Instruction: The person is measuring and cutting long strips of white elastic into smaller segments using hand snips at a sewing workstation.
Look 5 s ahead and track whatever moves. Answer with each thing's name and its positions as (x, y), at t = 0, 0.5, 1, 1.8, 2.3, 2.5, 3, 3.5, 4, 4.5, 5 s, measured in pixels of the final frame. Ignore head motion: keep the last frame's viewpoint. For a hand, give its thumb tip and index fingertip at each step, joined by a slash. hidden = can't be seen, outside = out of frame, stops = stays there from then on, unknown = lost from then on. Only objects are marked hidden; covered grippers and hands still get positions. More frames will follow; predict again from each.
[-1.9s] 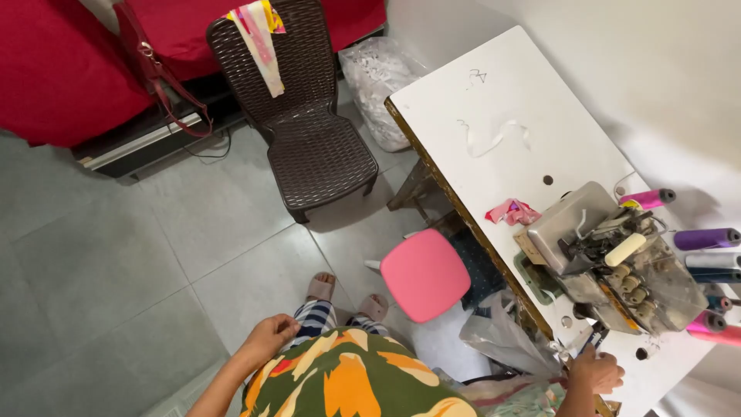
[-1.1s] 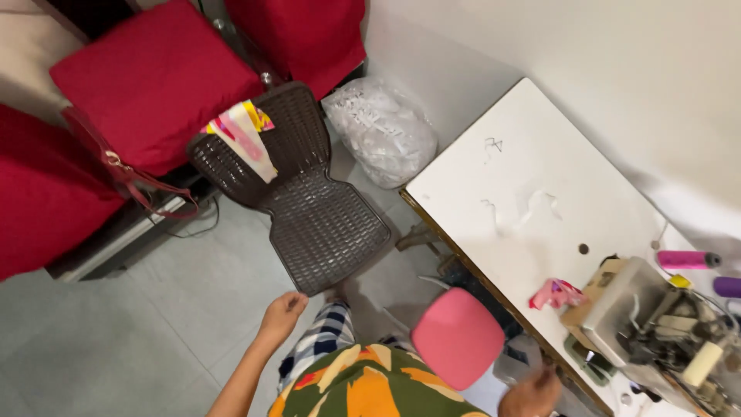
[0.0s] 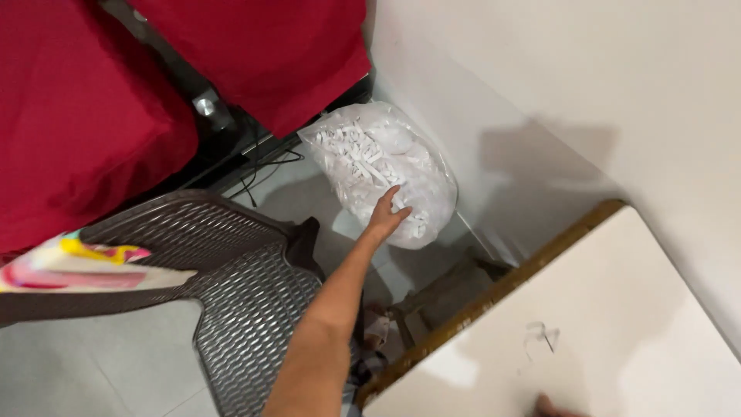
long white elastic strip: hidden (394, 186) (281, 141) hidden outside outside outside outside outside outside outside
left hand: (410, 208)/(396, 187) (404, 188)/(393, 182) (301, 124)/(316, 90) unknown

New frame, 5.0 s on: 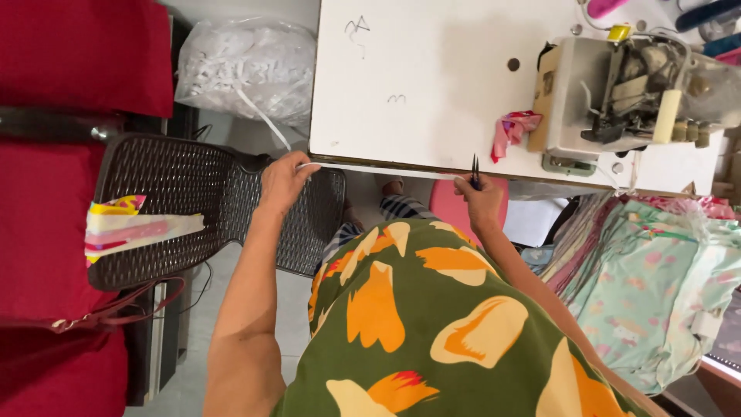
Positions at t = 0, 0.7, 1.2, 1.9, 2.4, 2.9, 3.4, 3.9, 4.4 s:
dark blue thread snips: (475, 174) (488, 176) (487, 175) (493, 172) (490, 169) (492, 169) (492, 168) (546, 8) (400, 102)
short white elastic strip: (388, 171) (394, 166) (394, 165) (395, 167) (394, 164) (392, 167) (393, 165) (421, 70) outside
long white elastic strip: (269, 122) (268, 119) (267, 118) (279, 115) (260, 119) (282, 117) (280, 114) (254, 100) (269, 107)
left hand: (317, 167)/(310, 169) (319, 164)/(312, 159) (314, 159)/(307, 154) (316, 156)/(307, 151) (311, 157)/(304, 153) (314, 156)/(305, 153) (314, 155)/(305, 152) (303, 143)/(298, 136) (370, 133)/(378, 114)
right hand: (456, 182)/(461, 181) (471, 176)/(475, 177) (470, 175)/(475, 176) (474, 175)/(479, 176) (472, 176)/(478, 175) (474, 175)/(479, 176) (474, 175)/(479, 175) (510, 12)/(522, 16) (387, 116)/(381, 97)

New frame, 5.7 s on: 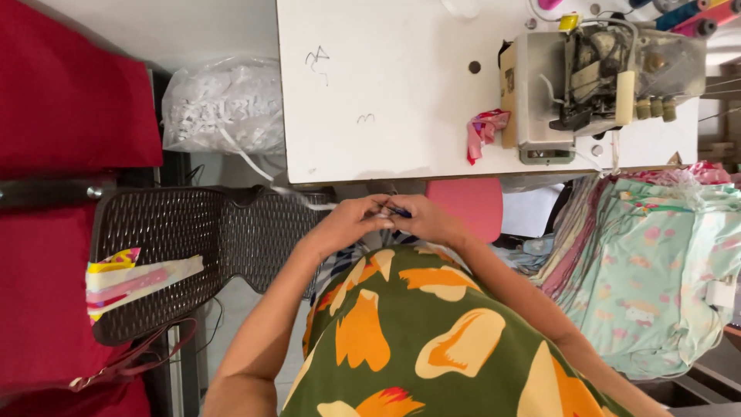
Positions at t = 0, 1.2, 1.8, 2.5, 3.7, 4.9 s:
dark blue thread snips: (397, 210) (442, 206) (466, 184) (470, 187) (467, 187) (499, 83)
long white elastic strip: (278, 188) (325, 187) (340, 178) (350, 183) (261, 159) (248, 153)
short white elastic strip: hidden hidden hidden hidden (373, 185) (396, 66)
left hand: (392, 224)/(390, 202) (419, 205)/(422, 206) (438, 176)/(440, 180) (441, 181)/(442, 183) (287, 190)/(285, 184) (341, 125)/(341, 120)
right hand: (388, 219)/(385, 217) (421, 210)/(425, 204) (448, 192)/(456, 178) (455, 182)/(458, 186) (457, 179)/(453, 182) (485, 81)/(481, 87)

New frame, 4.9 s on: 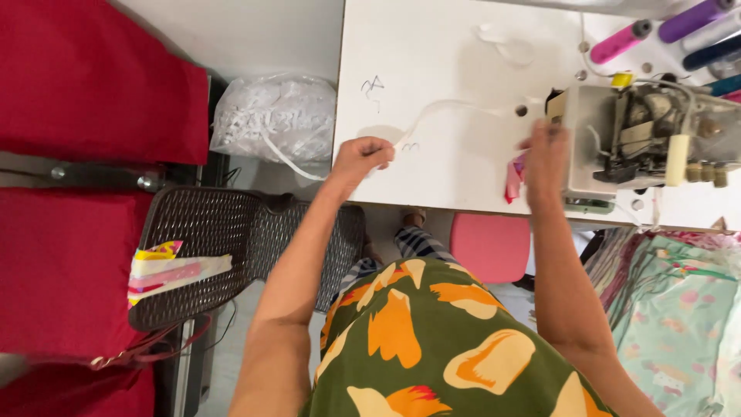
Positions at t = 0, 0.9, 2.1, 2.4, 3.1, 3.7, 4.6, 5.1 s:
dark blue thread snips: (549, 133) (432, 177) (473, 260) hidden hidden hidden hidden hidden
long white elastic strip: (301, 171) (328, 168) (330, 136) (338, 109) (340, 102) (345, 96) (340, 94) (326, 103)
short white elastic strip: (446, 104) (426, 105) stops
pink plastic stool: (490, 244) (490, 244) (490, 244) (492, 245) (476, 268) (469, 279) (457, 277) hidden
left hand: (391, 155)/(391, 150) (418, 163)/(414, 156) (389, 145)/(381, 134) (389, 139)/(380, 130) (390, 139)/(384, 128) (392, 140)/(386, 129) (390, 142)/(384, 132) (383, 146)/(374, 137)
right hand: (535, 131)/(529, 135) (432, 165)/(421, 183) (469, 258)/(468, 260) (466, 221)/(464, 217) (464, 232)/(462, 230) (474, 252)/(471, 251) (468, 255)/(465, 258) unknown

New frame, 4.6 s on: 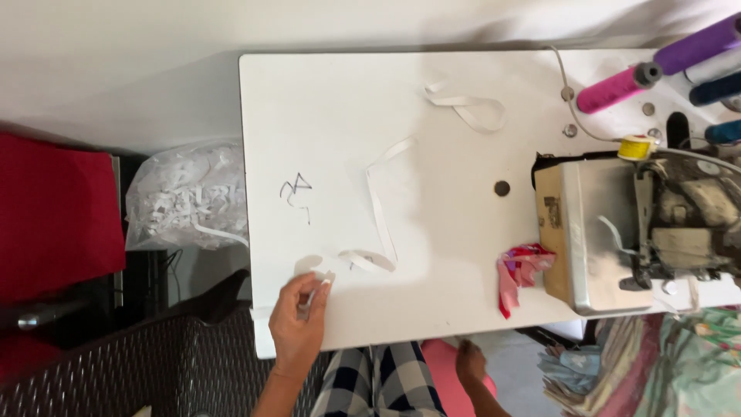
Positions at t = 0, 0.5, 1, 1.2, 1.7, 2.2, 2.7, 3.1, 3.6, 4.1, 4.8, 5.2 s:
dark blue thread snips: hidden hidden hidden hidden (489, 394) (494, 399) (550, 382) (535, 384) (526, 382) (523, 388) (532, 399) (570, 236)
long white elastic strip: (237, 239) (225, 244) (226, 302) (242, 340) outside (339, 407) (415, 392) (394, 415) (371, 388) (365, 394) (372, 402) (350, 338)
left hand: (325, 293)/(314, 277) (319, 292)/(305, 278) (316, 305)/(303, 281) (327, 322)/(313, 301) outside/(435, 395) outside/(455, 389) (394, 415)/(384, 407) outside (279, 402)/(272, 398) (264, 415)/(265, 404) outside/(268, 413) (344, 369)/(344, 362)

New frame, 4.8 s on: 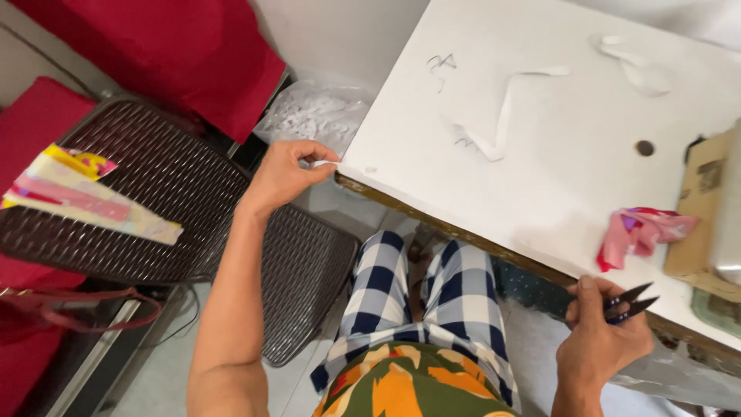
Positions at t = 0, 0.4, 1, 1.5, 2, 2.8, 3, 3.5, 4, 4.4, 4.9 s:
dark blue thread snips: (623, 306) outside (475, 204) (476, 198) (511, 207) (534, 290) (596, 301) (602, 295) stops
long white elastic strip: (434, 212) (457, 115) (362, 136) (365, 137) (370, 137) (401, 205) (458, 244) (456, 235) (440, 227) stops
short white elastic strip: hidden (576, 104) (519, 113) (517, 117) (530, 111) stops
left hand: (333, 166)/(339, 164) (444, 121)/(448, 113) (458, 164)/(453, 146) (460, 177)/(451, 149) (458, 175)/(455, 148) (490, 286)/(494, 274) (444, 248)/(435, 240) (374, 212)/(354, 209) (337, 193)/(323, 185) (330, 177)/(331, 176) (329, 175)/(333, 174)
right hand: (591, 274)/(586, 279) (737, 74)/outside (476, 183)/(455, 196) (474, 175)/(458, 192) (500, 176)/(491, 183) (506, 291)/(509, 287) (562, 288)/(564, 289) (575, 280)/(575, 288) (568, 279)/(574, 286) (566, 278)/(569, 284) (565, 280)/(567, 288)

